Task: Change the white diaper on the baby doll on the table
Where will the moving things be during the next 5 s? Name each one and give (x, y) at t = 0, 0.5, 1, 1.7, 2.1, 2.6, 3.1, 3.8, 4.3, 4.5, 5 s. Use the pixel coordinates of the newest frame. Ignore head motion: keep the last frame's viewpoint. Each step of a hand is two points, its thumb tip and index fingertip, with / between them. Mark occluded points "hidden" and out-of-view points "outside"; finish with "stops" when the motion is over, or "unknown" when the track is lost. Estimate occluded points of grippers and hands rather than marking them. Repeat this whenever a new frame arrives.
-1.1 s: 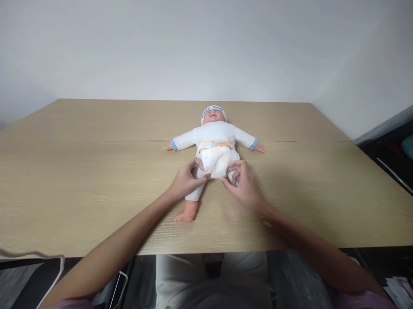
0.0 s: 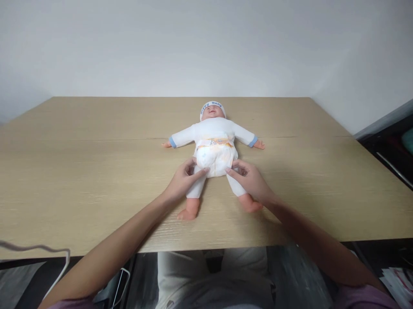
baby doll in white outfit: (214, 137) (214, 137) (214, 137) (215, 140) (215, 141) (214, 140) (218, 141) outside outside outside outside
white diaper with orange waistband: (215, 158) (215, 158) (215, 158) (217, 157) (218, 161) (216, 160) (220, 157) outside outside outside outside
left hand: (210, 169)/(205, 166) (207, 162)/(209, 165) (204, 162)/(205, 163) (192, 142)/(185, 132) (193, 140)/(186, 134) (190, 139)/(185, 134) (194, 142)/(186, 137) outside outside outside outside
right hand: (226, 169)/(227, 171) (224, 170)/(227, 172) (227, 168)/(228, 168) (238, 139)/(242, 131) (236, 137)/(240, 133) (236, 137)/(241, 134) (239, 135)/(243, 135) outside/(265, 291) (226, 271)/(222, 257) outside/(232, 300) (248, 280)/(242, 274)

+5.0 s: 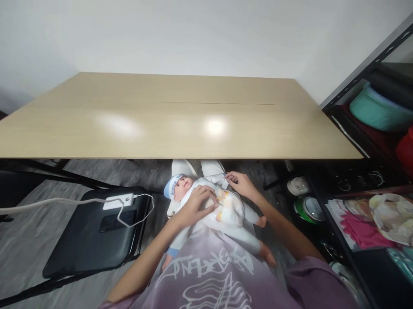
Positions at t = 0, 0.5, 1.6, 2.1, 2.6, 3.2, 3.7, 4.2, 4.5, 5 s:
baby doll in white outfit: (208, 206) (205, 201) (200, 200) (198, 203) (199, 204) (199, 203) (199, 203) (200, 203) (201, 204) (192, 203)
white diaper with orange waistband: (228, 208) (230, 220) hidden (216, 168) (214, 169) (214, 168) (215, 170) (216, 173) stops
left hand: (217, 208)/(217, 206) (206, 204)/(206, 205) (235, 205)/(233, 197) (236, 220)/(238, 211) (235, 221)/(237, 212) (236, 221)/(239, 211) (234, 220)/(238, 210) (234, 222)/(239, 211) (235, 222)/(240, 211) (218, 237)/(220, 216)
right hand: (226, 181)/(223, 181) (225, 210)/(237, 215) unknown

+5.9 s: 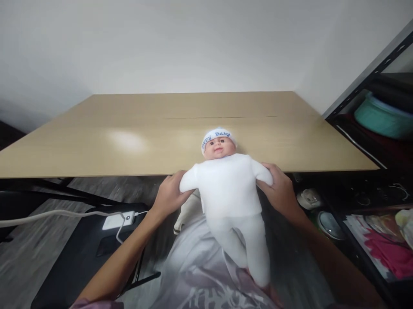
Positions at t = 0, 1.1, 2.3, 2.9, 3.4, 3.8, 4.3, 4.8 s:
baby doll in white outfit: (229, 196) (216, 136) (216, 112) stops
white diaper with orange waistband: (222, 192) (222, 192) (222, 192) (222, 192) (222, 192) (227, 199) (228, 223) (219, 184)
left hand: (193, 186)/(190, 178) (194, 133)/(186, 131) (192, 116)/(186, 111) (186, 122)/(181, 115) (202, 198)/(202, 204) (227, 191)/(222, 195) (227, 230)/(222, 209) (215, 188)/(213, 185)
right hand: (258, 179)/(257, 168) (235, 129)/(241, 129) (236, 114)/(242, 110) (239, 121)/(243, 111) (241, 190)/(237, 190) (229, 192)/(233, 190) (240, 225)/(240, 210) (223, 190)/(225, 182)

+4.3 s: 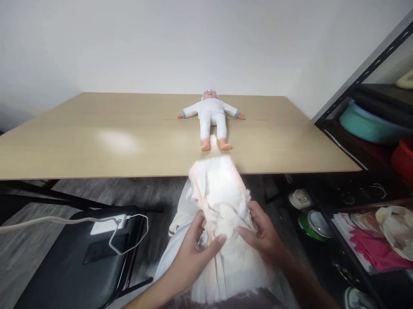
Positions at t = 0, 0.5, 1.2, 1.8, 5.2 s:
white diaper with orange waistband: (223, 223) (215, 185) (218, 186) (213, 170) (208, 131)
left hand: (223, 230)/(218, 210) (211, 189)/(208, 187) unknown
right hand: (235, 225)/(235, 210) (219, 191)/(220, 183) (207, 171)/(207, 158) (209, 168)/(206, 154) (220, 125)/(216, 123)

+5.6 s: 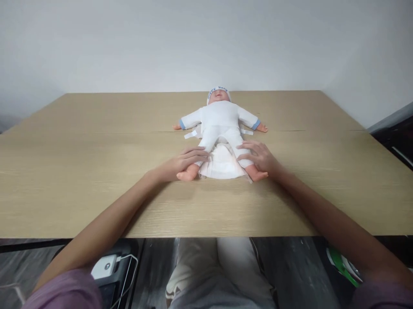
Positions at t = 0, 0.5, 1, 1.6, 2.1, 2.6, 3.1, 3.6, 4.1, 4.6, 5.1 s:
white diaper with orange waistband: (223, 160) (223, 160) (221, 162) (219, 129) (220, 132) (221, 149) (221, 151) (220, 157) (221, 157) (220, 156) (223, 152)
left hand: (199, 176)/(210, 163) (195, 171)/(210, 167) (210, 177)/(209, 164) unknown
right hand: (246, 158)/(237, 161) (253, 155)/(241, 161) (236, 174)/(231, 157) (237, 112)/(241, 122) (231, 112)/(231, 122) (236, 129)/(238, 137) (248, 149)/(250, 149) (248, 151)/(258, 153) (254, 139)/(260, 149) (232, 132)/(235, 139) (237, 156)/(230, 135)

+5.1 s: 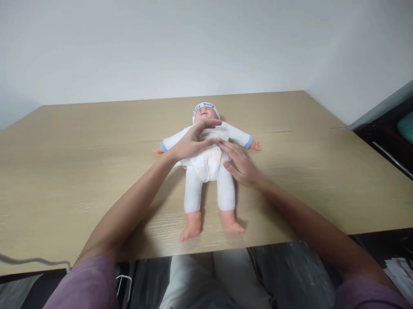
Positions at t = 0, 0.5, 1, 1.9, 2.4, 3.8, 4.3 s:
left hand: (219, 140)/(221, 126) (192, 142)/(187, 150) (178, 158)/(172, 160) (184, 140)/(179, 154) (190, 137)/(190, 137) (206, 178)/(196, 182) (202, 176)/(199, 179)
right hand: (224, 163)/(215, 142) (228, 164)/(218, 144) (229, 160)/(216, 144) (187, 157)/(187, 141) (194, 143)/(188, 131) (214, 182)/(216, 180) (213, 184)/(213, 178)

